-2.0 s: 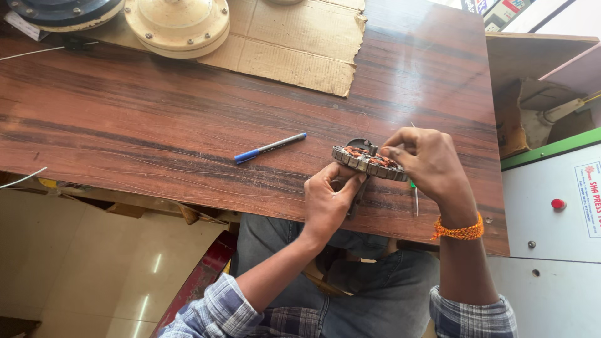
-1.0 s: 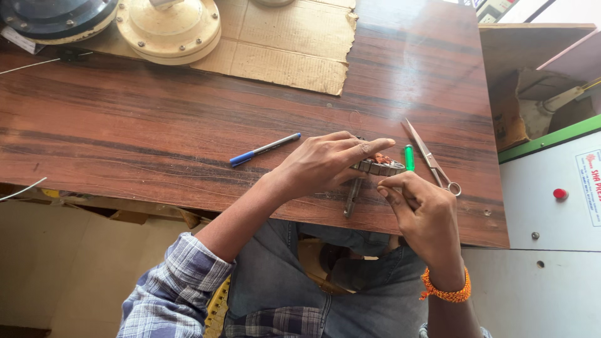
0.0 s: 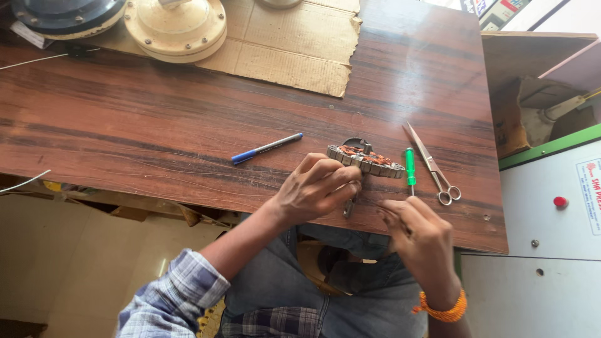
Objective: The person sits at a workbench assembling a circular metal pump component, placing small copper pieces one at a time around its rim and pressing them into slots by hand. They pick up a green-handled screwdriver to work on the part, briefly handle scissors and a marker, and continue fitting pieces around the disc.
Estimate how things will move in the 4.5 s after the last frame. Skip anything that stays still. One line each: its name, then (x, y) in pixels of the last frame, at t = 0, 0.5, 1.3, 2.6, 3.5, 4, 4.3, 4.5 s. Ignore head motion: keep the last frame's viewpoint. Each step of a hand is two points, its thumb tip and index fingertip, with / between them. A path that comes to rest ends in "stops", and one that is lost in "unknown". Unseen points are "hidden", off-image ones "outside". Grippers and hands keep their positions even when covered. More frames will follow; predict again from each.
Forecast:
round metal stator with copper windings: (366, 161) (366, 158) (367, 160) (376, 167) (367, 160) (374, 161) (370, 163) (379, 167)
left hand: (352, 190)/(355, 186) (365, 200)/(358, 166) (362, 177)/(328, 147) (364, 180)/(389, 145) (360, 196)/(355, 192) (368, 181)/(366, 183) (375, 189)/(387, 162) (368, 186)/(396, 143)
right hand: (381, 212)/(383, 202) (371, 186)/(372, 177) (380, 146)/(382, 145) (373, 197)/(370, 191) (386, 208)/(385, 202) (393, 147)/(391, 147) (416, 150)/(416, 150) (425, 155)/(425, 158)

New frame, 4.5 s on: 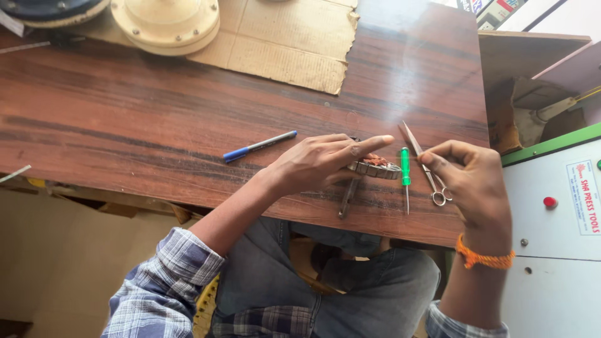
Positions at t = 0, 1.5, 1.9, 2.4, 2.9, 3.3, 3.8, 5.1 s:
round metal stator with copper windings: (374, 167) (365, 163) (368, 161) (360, 159) (360, 159) (360, 159) (360, 159) (371, 163)
left hand: (363, 186)/(391, 143) (347, 175)/(374, 140) (341, 167)/(359, 134) (257, 167)/(243, 120) (283, 170)/(289, 160) (332, 189)/(349, 182) (359, 176)/(359, 172) (363, 177)/(387, 126)
right hand: (420, 155)/(419, 158) (364, 198)/(362, 193) (367, 199)/(361, 188) (346, 203)/(338, 184) (348, 196)/(337, 180) (364, 204)/(357, 189) (397, 149)/(395, 142) (442, 157)/(442, 152)

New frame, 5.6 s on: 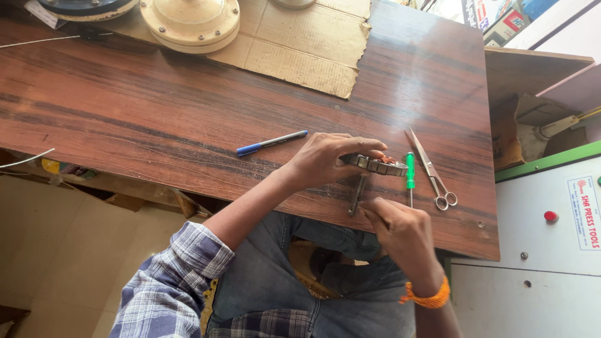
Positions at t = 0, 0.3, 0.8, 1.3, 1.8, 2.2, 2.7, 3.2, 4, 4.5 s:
round metal stator with copper windings: (376, 164) (381, 166) (364, 157) (370, 159) (372, 157) (380, 165) (380, 163) (381, 163) (379, 164) (372, 156)
left hand: (366, 175)/(387, 141) (360, 184)/(392, 179) (365, 179)/(359, 179) (368, 178)/(367, 184) (362, 166)/(358, 166) (376, 175)/(413, 145) (367, 175)/(396, 155) (367, 173)/(400, 154) (349, 190)/(367, 184) (363, 197)/(361, 191)
right hand: (364, 208)/(364, 204) (377, 213)/(373, 207) (391, 164)/(391, 157) (376, 147)/(377, 148) (396, 141)/(398, 137) (436, 153)/(434, 154) (391, 191)/(390, 188) (382, 191)/(384, 186) (367, 205)/(364, 201) (391, 218)/(395, 212)

